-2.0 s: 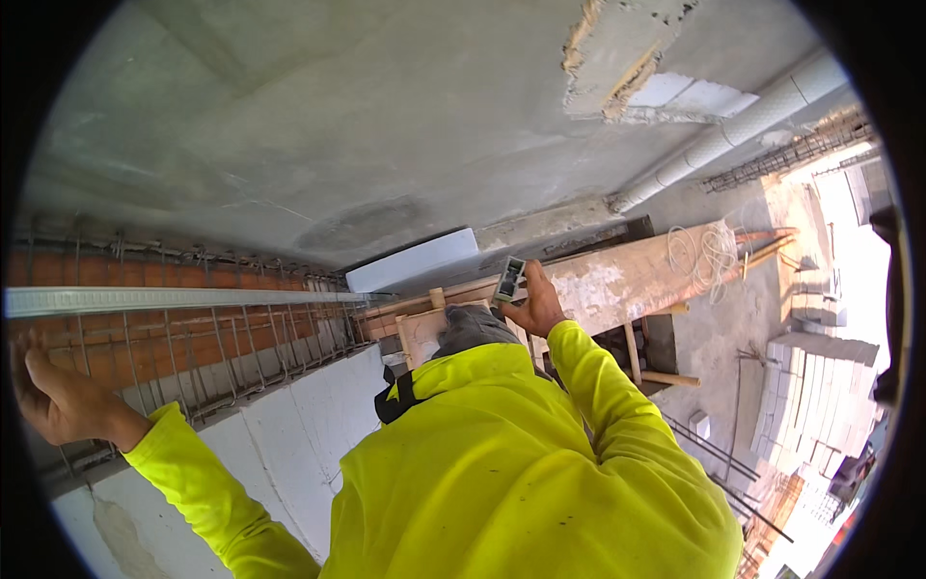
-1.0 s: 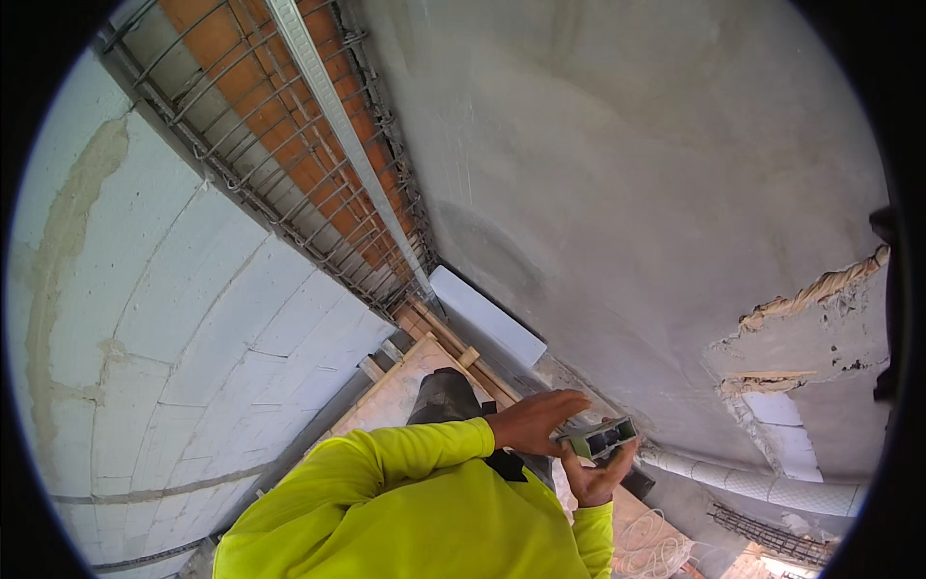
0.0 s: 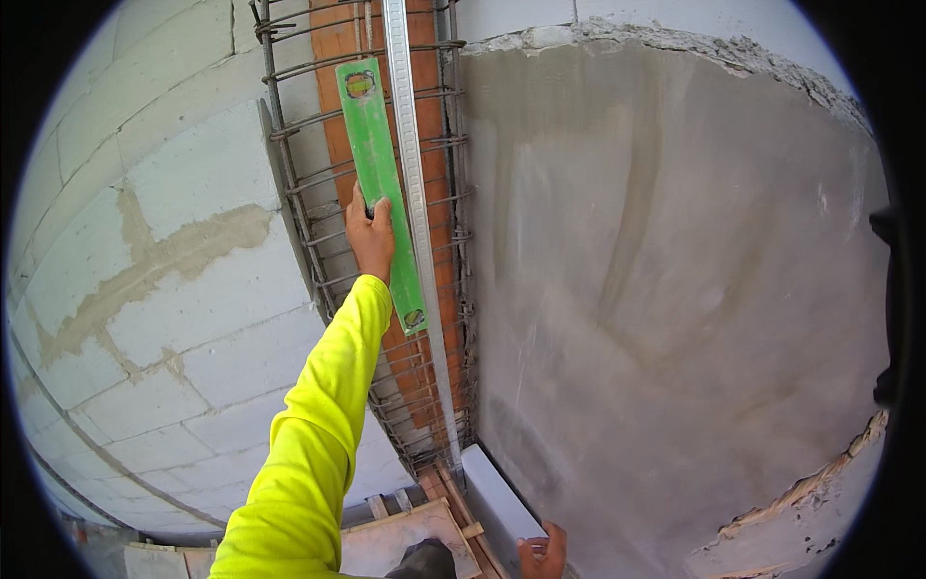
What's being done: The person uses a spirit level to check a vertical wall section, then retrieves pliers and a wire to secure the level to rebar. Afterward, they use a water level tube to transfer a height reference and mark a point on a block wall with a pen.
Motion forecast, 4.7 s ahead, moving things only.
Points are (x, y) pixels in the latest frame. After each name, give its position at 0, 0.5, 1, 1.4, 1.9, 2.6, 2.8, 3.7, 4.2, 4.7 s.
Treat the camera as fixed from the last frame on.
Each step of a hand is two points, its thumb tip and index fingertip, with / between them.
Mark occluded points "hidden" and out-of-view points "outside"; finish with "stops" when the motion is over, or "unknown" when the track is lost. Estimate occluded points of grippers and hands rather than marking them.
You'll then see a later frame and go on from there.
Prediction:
left hand: (384, 201)/(363, 179) (387, 188)/(364, 168) (387, 189)/(368, 181) (387, 186)/(373, 183) (380, 201)/(360, 193) (399, 303)/(386, 288) (489, 518)/(499, 503) outside unknown
right hand: (522, 544)/(547, 520) (533, 555)/(548, 536) (540, 550)/(546, 538) (546, 548)/(548, 541) (542, 556)/(551, 544) outside outside outside unknown

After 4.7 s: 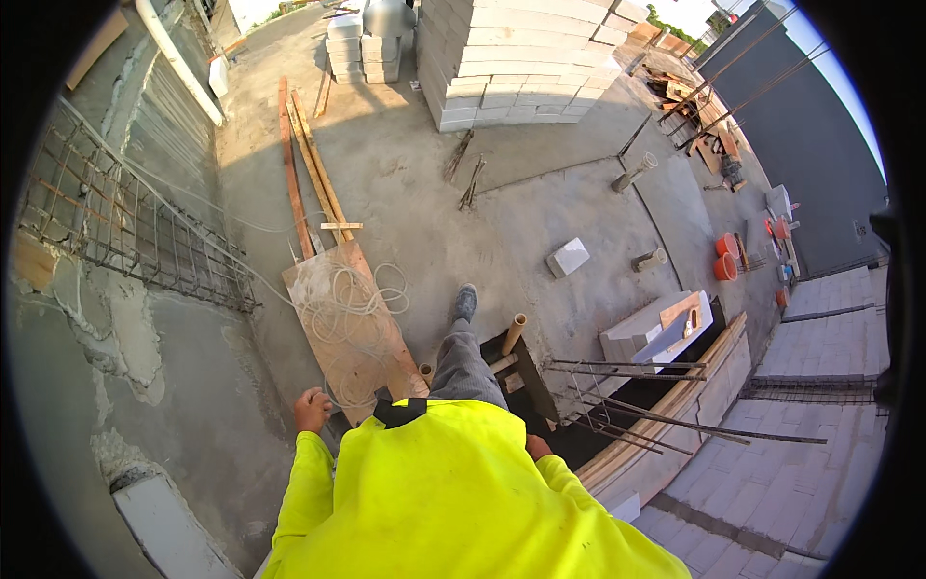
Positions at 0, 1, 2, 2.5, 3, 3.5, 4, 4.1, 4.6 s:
black pincer pliers with orange bands: hidden (344, 11) (344, 11) (344, 11) (344, 11) (346, 14) (320, 21) (310, 27) (298, 32)
thin tie wire: hidden hidden hidden hidden hidden hidden (360, 38) (358, 40) (305, 11)
left hand: (321, 392)/(322, 389) (424, 104)/(421, 107) (334, 182)/(337, 188) (299, 98)/(295, 101) (326, 26)/(321, 21) (342, 20)/(342, 20) (319, 29)/(317, 28) (312, 34)/(310, 33) (308, 34)/(309, 41)
right hand: (513, 441)/(516, 435) (530, 232)/(533, 235) (414, 49)/(413, 48) (377, 35)/(378, 37) (358, 9)/(365, 7) (372, 13)/(376, 15) (377, 16)/(379, 15) (378, 15)/(379, 14) (307, 11)/(301, 14)

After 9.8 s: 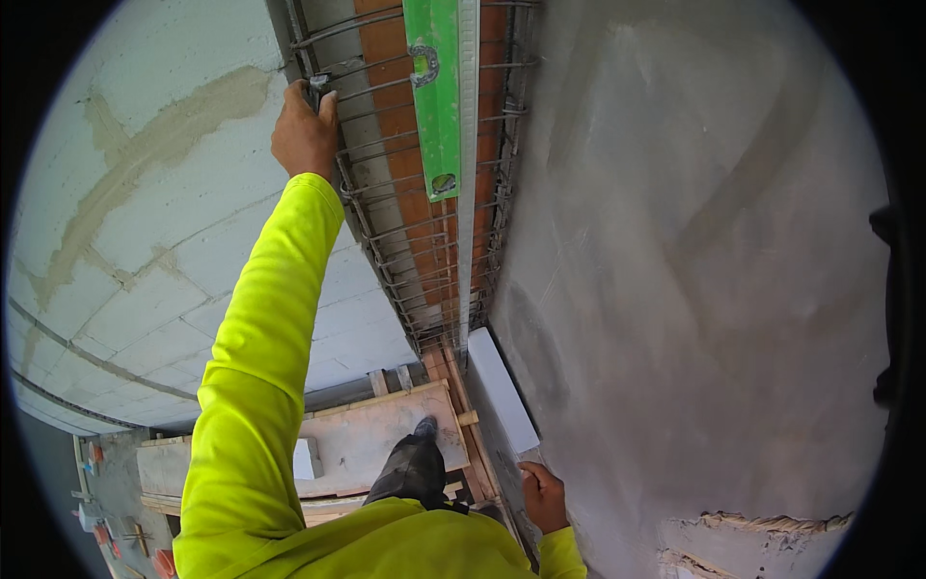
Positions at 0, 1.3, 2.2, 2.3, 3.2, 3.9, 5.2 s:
black pincer pliers with orange bands: (320, 104) (330, 141) stops
thin tie wire: hidden hidden (504, 343) (494, 347) (463, 340) (492, 253) (459, 222)
left hand: (332, 94)/(303, 87) (428, 136)/(414, 127) (487, 326)/(492, 308) (475, 348)/(473, 339) (421, 321)/(432, 312) (449, 236)/(448, 207) (435, 226)/(436, 226)
right hand: (526, 475)/(521, 467) (532, 432)/(523, 420) (521, 373)/(515, 359) (523, 363)/(517, 351) (489, 369)/(484, 361) (511, 263)/(505, 259) (483, 223)/(479, 224)

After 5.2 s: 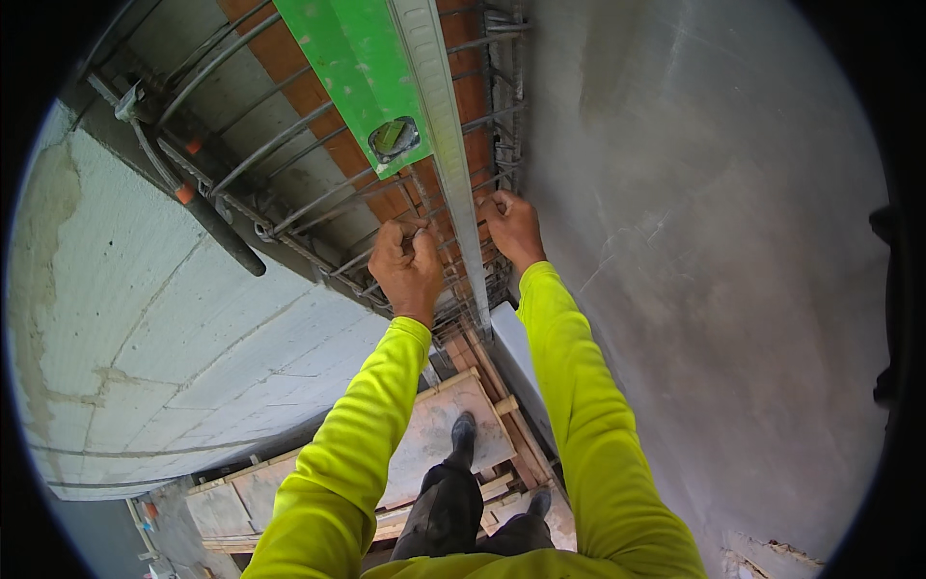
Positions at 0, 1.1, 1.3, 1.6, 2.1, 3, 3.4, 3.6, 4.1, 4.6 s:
black pincer pliers with orange bands: (188, 181) (188, 181) (188, 181) (188, 181) (188, 181) (188, 181) (188, 181) (188, 181) (191, 130) outside
thin tie wire: (451, 211) (462, 244) (462, 228) (463, 211) (449, 215) (437, 230) (449, 229) (452, 226) (458, 217) hidden
left hand: (418, 232)/(419, 230) (440, 225)/(451, 228) (441, 223)/(453, 225) (431, 215)/(439, 214) (455, 224)/(450, 228) (422, 240)/(415, 239) (456, 245)/(443, 233) (428, 214)/(430, 209) (425, 235)/(431, 237) (435, 246)/(427, 246)
right hand: (486, 201)/(480, 203) (447, 273)/(443, 275) (464, 236)/(458, 247) (480, 220)/(477, 232) (430, 227)/(449, 233) (442, 234)/(437, 236) (432, 249)/(448, 239) (334, 264)/(345, 223) (194, 202)/(210, 176) (252, 156)/(282, 86)

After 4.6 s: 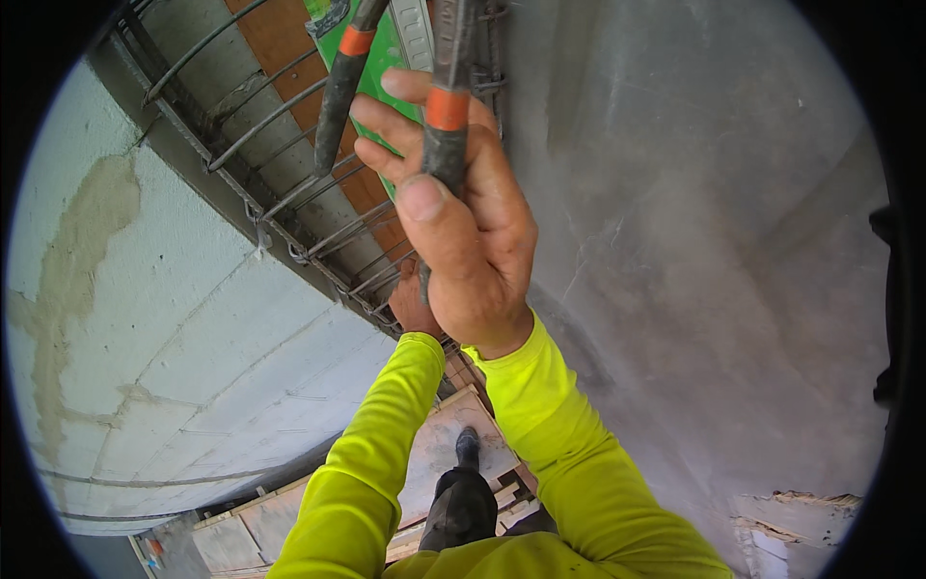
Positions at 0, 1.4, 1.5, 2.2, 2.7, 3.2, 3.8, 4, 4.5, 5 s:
black pincer pliers with orange bands: (412, 80) (436, 306) (432, 303) (429, 309) (420, 307) (425, 312) (429, 363) (440, 444) (526, 482) (593, 533)
left hand: (436, 266)/(428, 267) (423, 261)/(417, 274) (432, 260)/(424, 274) (454, 268)/(449, 278) (448, 281)/(443, 288) (453, 279)/(443, 288) (415, 336)/(427, 340) (426, 420)/(431, 425) (434, 477)/(437, 476) (362, 515)/(344, 512)
right hand: (408, 193)/(396, 156) (419, 319)/(427, 305) (412, 318)/(426, 301) (415, 339)/(403, 335) (393, 356)/(415, 332) (405, 339)/(395, 334) (433, 407)/(441, 387) (445, 488)/(446, 475) (525, 504)/(521, 489) (601, 552)/(600, 546)

